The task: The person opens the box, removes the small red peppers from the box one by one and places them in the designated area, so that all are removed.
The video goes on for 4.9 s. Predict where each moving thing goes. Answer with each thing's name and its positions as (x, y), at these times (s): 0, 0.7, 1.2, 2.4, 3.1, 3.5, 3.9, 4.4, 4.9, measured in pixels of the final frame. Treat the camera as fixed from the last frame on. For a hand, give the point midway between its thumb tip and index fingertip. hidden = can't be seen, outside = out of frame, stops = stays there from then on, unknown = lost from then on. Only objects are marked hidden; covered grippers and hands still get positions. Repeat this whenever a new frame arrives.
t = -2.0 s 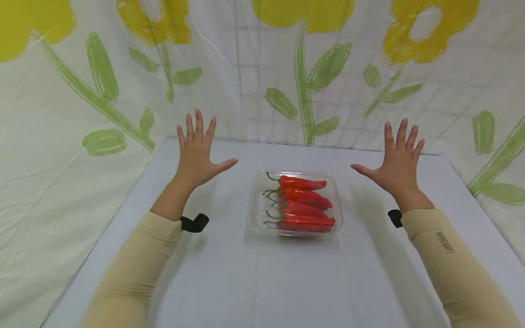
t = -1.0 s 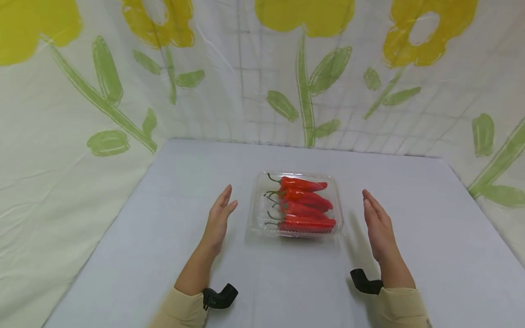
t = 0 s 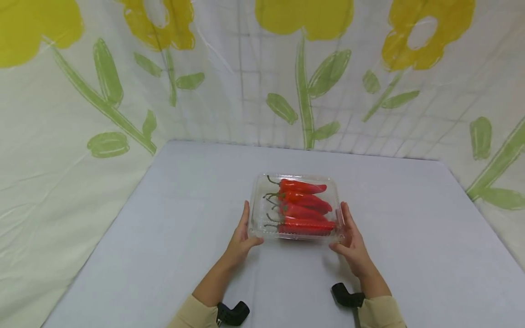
right hand: (334, 222) (332, 222) (332, 222) (332, 224) (333, 224) (333, 224) (334, 226) (338, 228) (342, 214)

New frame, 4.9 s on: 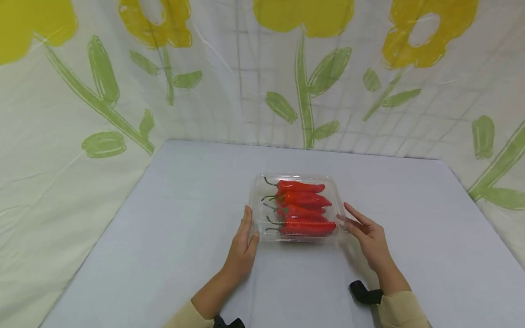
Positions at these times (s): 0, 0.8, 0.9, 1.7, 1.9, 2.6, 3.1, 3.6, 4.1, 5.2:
clear plastic clamshell box: (295, 209) (294, 202) (294, 199) stops
left hand: (250, 220) (247, 176) (249, 171) (252, 164) (252, 165) (242, 189) (248, 203) stops
right hand: (342, 214) (333, 183) (332, 177) (324, 171) (324, 172) (323, 172) (324, 172) (309, 171) (292, 185) (288, 185)

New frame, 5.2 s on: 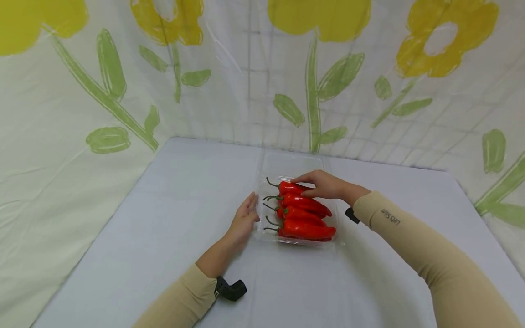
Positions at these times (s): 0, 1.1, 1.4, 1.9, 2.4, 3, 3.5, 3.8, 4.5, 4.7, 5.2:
small red pepper: (299, 189) (299, 185) (302, 177) (319, 173) (332, 170) (350, 166) (350, 168) (347, 171) (342, 174) stops
right hand: (293, 189) (293, 185) (298, 178) (314, 169) (330, 169) (349, 163) (350, 166) (347, 171) (342, 174) (342, 174) (347, 173)

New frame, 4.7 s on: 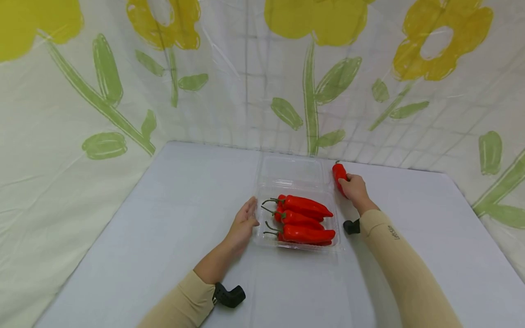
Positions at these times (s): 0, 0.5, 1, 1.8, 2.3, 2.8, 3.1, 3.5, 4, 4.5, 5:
small red pepper: (308, 205) (308, 205) (308, 205) (308, 205) (305, 204) (303, 203) (303, 203) (303, 200) (307, 192) (316, 186) (334, 181)
right hand: (341, 177) (345, 175) (334, 172) (299, 192) (293, 203) (292, 206) (293, 207) (293, 201) (297, 190) (310, 181) (331, 172)

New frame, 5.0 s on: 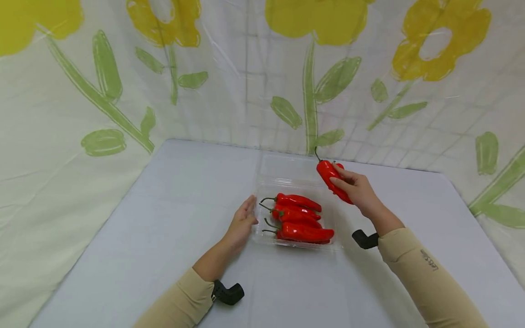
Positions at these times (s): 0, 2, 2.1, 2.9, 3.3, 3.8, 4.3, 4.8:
small red pepper: (333, 179) (364, 179) (362, 181) stops
right hand: (330, 171) (363, 174) (362, 174) (364, 176) (364, 174) (350, 166) (328, 173) (305, 194)

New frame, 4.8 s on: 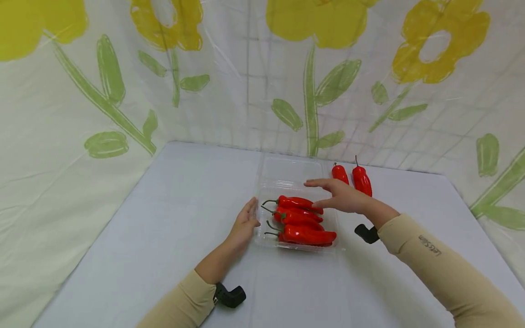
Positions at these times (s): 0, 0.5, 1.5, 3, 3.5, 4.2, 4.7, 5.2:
small red pepper: (301, 219) (301, 219) (297, 217) (295, 208) (298, 202) (314, 190) (337, 187) (363, 182)
right hand: (306, 196) (290, 217) (284, 221) (284, 213) (288, 205) (311, 191) (335, 184) (360, 174)

